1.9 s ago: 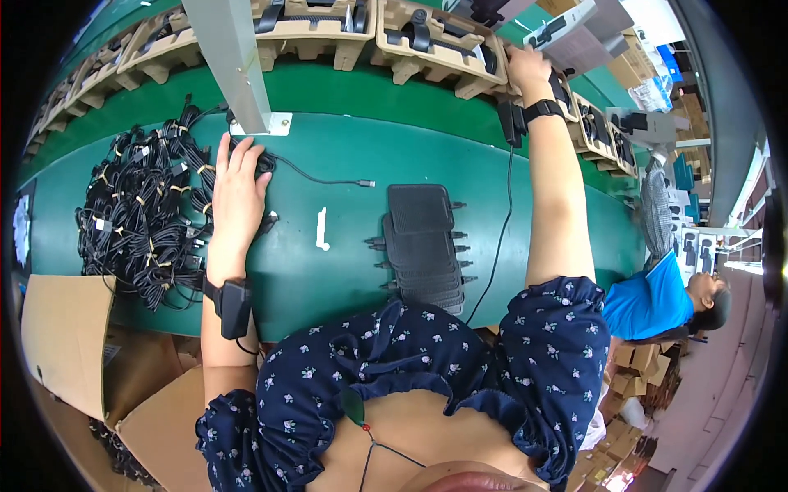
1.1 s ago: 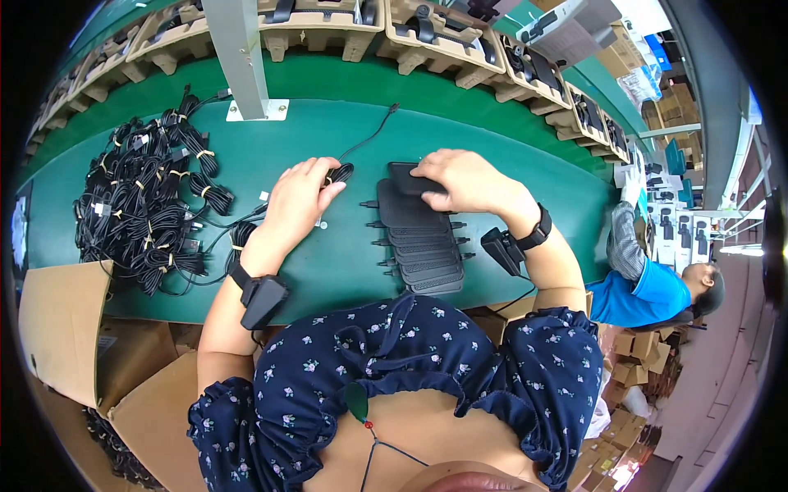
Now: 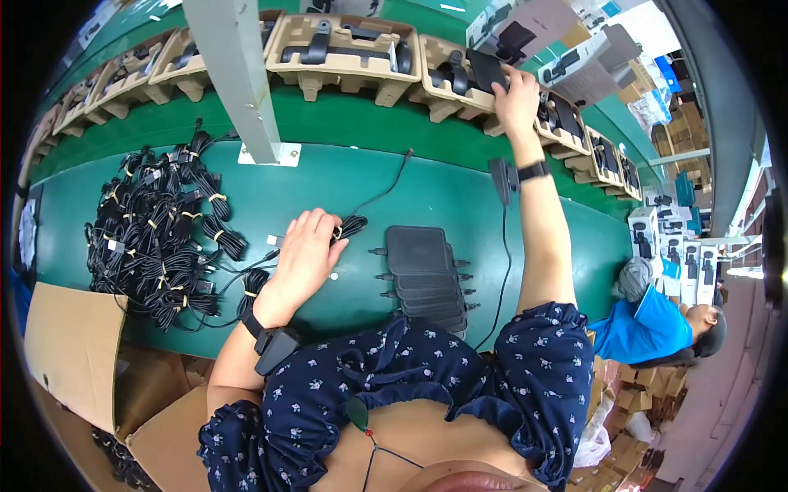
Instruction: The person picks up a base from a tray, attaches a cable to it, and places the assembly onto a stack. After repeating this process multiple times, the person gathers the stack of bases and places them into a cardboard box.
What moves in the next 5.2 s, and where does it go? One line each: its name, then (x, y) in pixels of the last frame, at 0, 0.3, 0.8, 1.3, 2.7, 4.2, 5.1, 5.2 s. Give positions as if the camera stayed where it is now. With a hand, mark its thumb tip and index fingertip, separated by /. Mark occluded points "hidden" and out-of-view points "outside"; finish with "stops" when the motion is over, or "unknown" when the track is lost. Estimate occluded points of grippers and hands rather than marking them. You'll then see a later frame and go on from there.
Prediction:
black rectangular base pad: (488, 71) (554, 105) stops
black rectangular base pad: (416, 250) (416, 250) (416, 250) (416, 250) (416, 250) (400, 244) (474, 71) (476, 70)
coiled black USB cable: (347, 228) (336, 214) (345, 207) (352, 224) (479, 64) hidden hidden hidden
coiled black USB cable: hidden hidden hidden hidden hidden (190, 171) (315, 190) (316, 189)
left hand: (342, 243)/(339, 225) (340, 227)/(336, 212) (345, 219)/(354, 208) (356, 233)/(352, 200) (333, 224)/(339, 202) (230, 176)/(219, 157) (311, 221)/(324, 199) (311, 222)/(324, 199)
right hand: (497, 84)/(507, 67) (388, 200)/(380, 178) (375, 199)/(363, 198) (362, 228)/(348, 188) (468, 53)/(485, 60) (412, 249)/(421, 206) (496, 54)/(479, 50) (495, 53)/(481, 49)

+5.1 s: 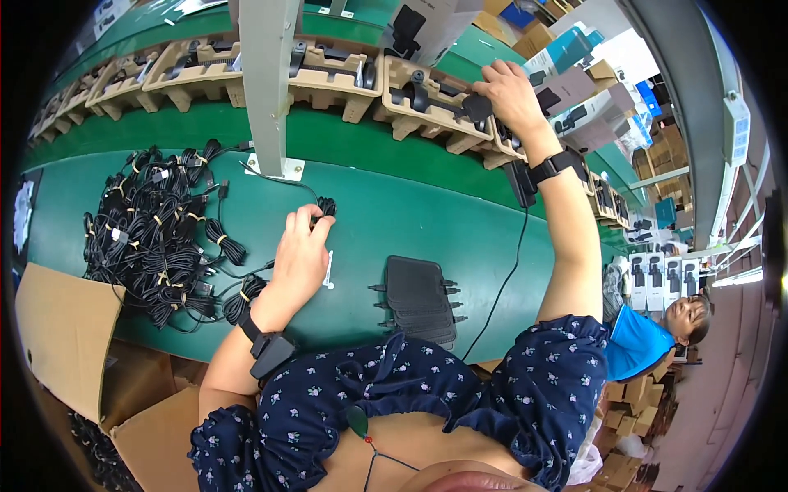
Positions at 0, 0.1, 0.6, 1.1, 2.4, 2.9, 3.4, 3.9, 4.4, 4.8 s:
black rectangular base pad: (478, 108) (480, 107) (450, 83) (472, 82) (479, 88) (489, 95) (492, 106) (542, 137) stops
coiled black USB cable: (323, 212) (324, 211) (321, 210) (323, 207) (314, 208) (312, 211) (306, 218) (325, 219) (352, 181) (334, 221)
left hand: (316, 242)/(331, 222) (317, 244)/(331, 221) (316, 246)/(330, 223) (316, 241)/(329, 219) (314, 237)/(321, 218) (310, 236)/(320, 215) (306, 235)/(298, 207) (323, 229)/(319, 210) (347, 235)/(331, 198) (348, 238)/(355, 251)
right hand: (496, 92)/(481, 88) (496, 92)/(482, 88) (450, 90)/(444, 78) (459, 88)/(468, 76) (464, 95)/(487, 81) (493, 92)/(505, 93) (498, 104)/(505, 103) (357, 193)/(356, 151) (351, 186)/(332, 171) (339, 235)/(333, 208)

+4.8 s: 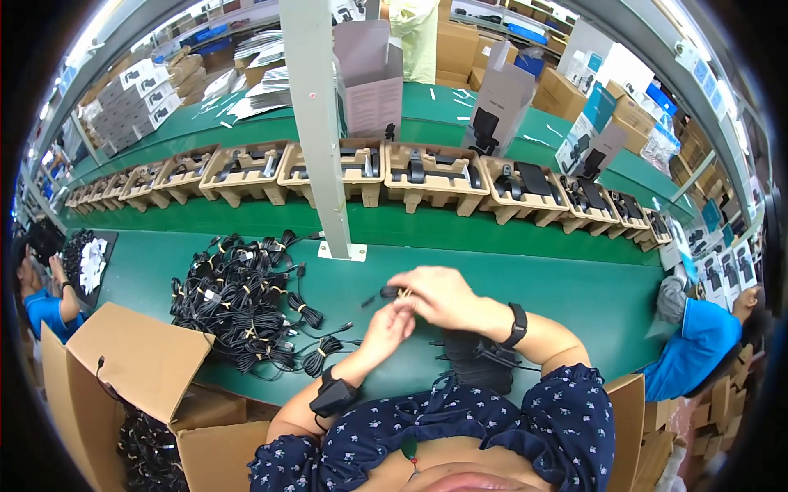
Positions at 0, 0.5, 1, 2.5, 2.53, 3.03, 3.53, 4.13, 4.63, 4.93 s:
black rectangular base pad: (468, 346) (468, 346) (468, 346) (468, 346) (468, 346) (468, 346) (452, 303) (503, 162) (494, 152) (483, 163)
coiled black USB cable: (398, 293) (471, 181) hidden hidden hidden hidden hidden hidden hidden hidden
left hand: (412, 308)/(419, 320) (388, 301)/(381, 274) (389, 310)/(389, 283) (389, 311)/(397, 300) (389, 311)/(397, 300) (386, 307)/(394, 297) (332, 272)/(335, 258) (318, 283)/(317, 275) (289, 311)/(302, 300) (288, 313)/(302, 298)
right hand: (402, 302)/(394, 280) (468, 201)/(470, 182) (507, 166)/(519, 169) (511, 182)/(513, 177) (512, 184)/(514, 179) (464, 342)/(449, 296) (451, 300)/(456, 281) (505, 153)/(513, 155) (489, 155)/(491, 145) (473, 162)/(477, 157)

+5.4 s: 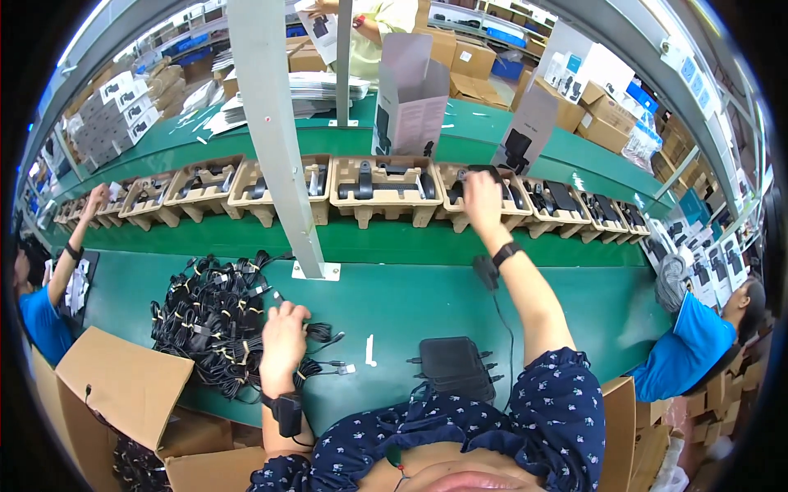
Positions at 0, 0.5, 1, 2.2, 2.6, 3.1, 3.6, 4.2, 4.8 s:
coiled black USB cable: (311, 331) (355, 320) (355, 309) (366, 272) (457, 174) hidden hidden hidden hidden
left hand: (304, 331)/(306, 319) (355, 320)/(352, 305) (340, 312)/(338, 296) (337, 323)/(337, 307) (332, 329)/(334, 315) (324, 332)/(326, 322) (320, 330)/(324, 321) (315, 327)/(318, 321) (312, 322)/(317, 317)
right hand: (469, 182)/(470, 178) (346, 316)/(336, 295) (357, 299)/(344, 298) (365, 285)/(359, 245) (451, 177)/(458, 157) (471, 176)/(473, 180) (461, 172)/(470, 164) (466, 179)/(468, 178) (429, 207)/(427, 191)

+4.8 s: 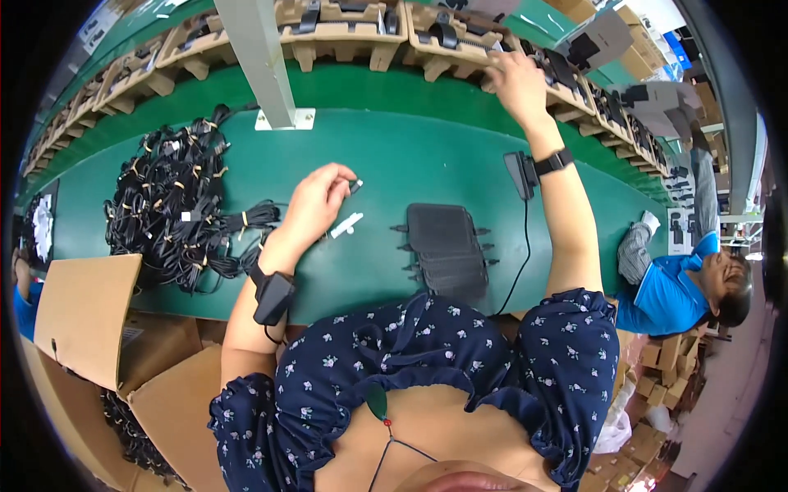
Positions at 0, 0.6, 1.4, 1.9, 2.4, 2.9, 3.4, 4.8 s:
black rectangular base pad: (438, 229) (423, 222) (489, 52) (524, 42) (515, 41) hidden hidden hidden
coiled black USB cable: hidden hidden hidden hidden hidden hidden (249, 190) (371, 183)
left hand: (344, 186)/(350, 179) (369, 193)/(363, 176) (374, 201)/(380, 191) (370, 199)/(377, 192) (388, 198)/(388, 192) (397, 194)/(395, 190) (401, 195)/(402, 184) (369, 156)/(379, 169)
right hand: (494, 70)/(496, 53) (430, 227)/(428, 189) (519, 43)/(513, 32) (543, 26)/(540, 19) (516, 34)/(527, 26) (201, 185)/(174, 170) (273, 189)/(254, 184) (379, 193)/(354, 157)

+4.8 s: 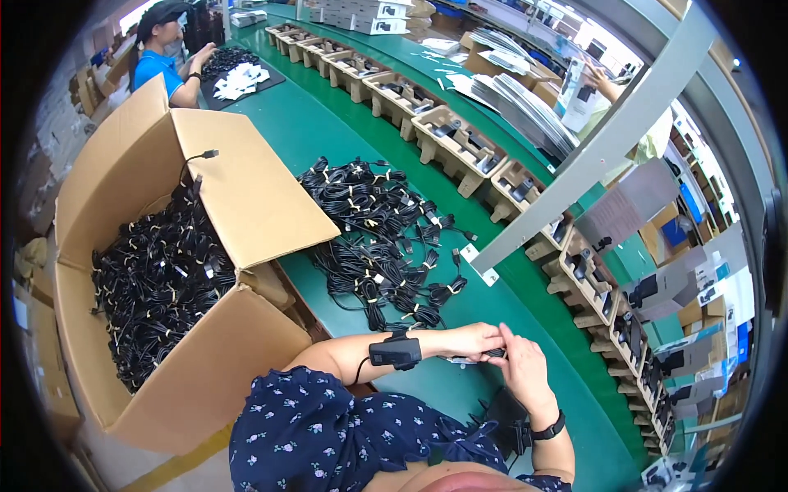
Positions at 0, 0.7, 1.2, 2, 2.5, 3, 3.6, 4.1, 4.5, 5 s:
black rectangular base pad: (507, 410) (507, 410) (507, 410) (507, 410) (507, 410) (507, 410) (520, 384) (628, 312) (621, 306) hidden
coiled black USB cable: (495, 353) (638, 312) (635, 317) hidden hidden hidden hidden hidden hidden hidden
left hand: (509, 336)/(504, 348) (494, 335)/(496, 335) (487, 338)/(489, 339) (480, 339)/(482, 340) (483, 336)/(485, 336) (483, 338)/(485, 339) (484, 340)/(485, 339) (476, 337)/(477, 338) (489, 342)/(488, 344) (499, 341)/(501, 341)
right hand: (494, 363)/(505, 329) (640, 313)/(646, 309) (639, 319)/(639, 322) (625, 320)/(628, 323) (627, 326)/(631, 321) (498, 425)/(515, 377) (522, 398)/(523, 382) (628, 304)/(633, 304) (620, 308)/(630, 308) (462, 298)/(457, 283)

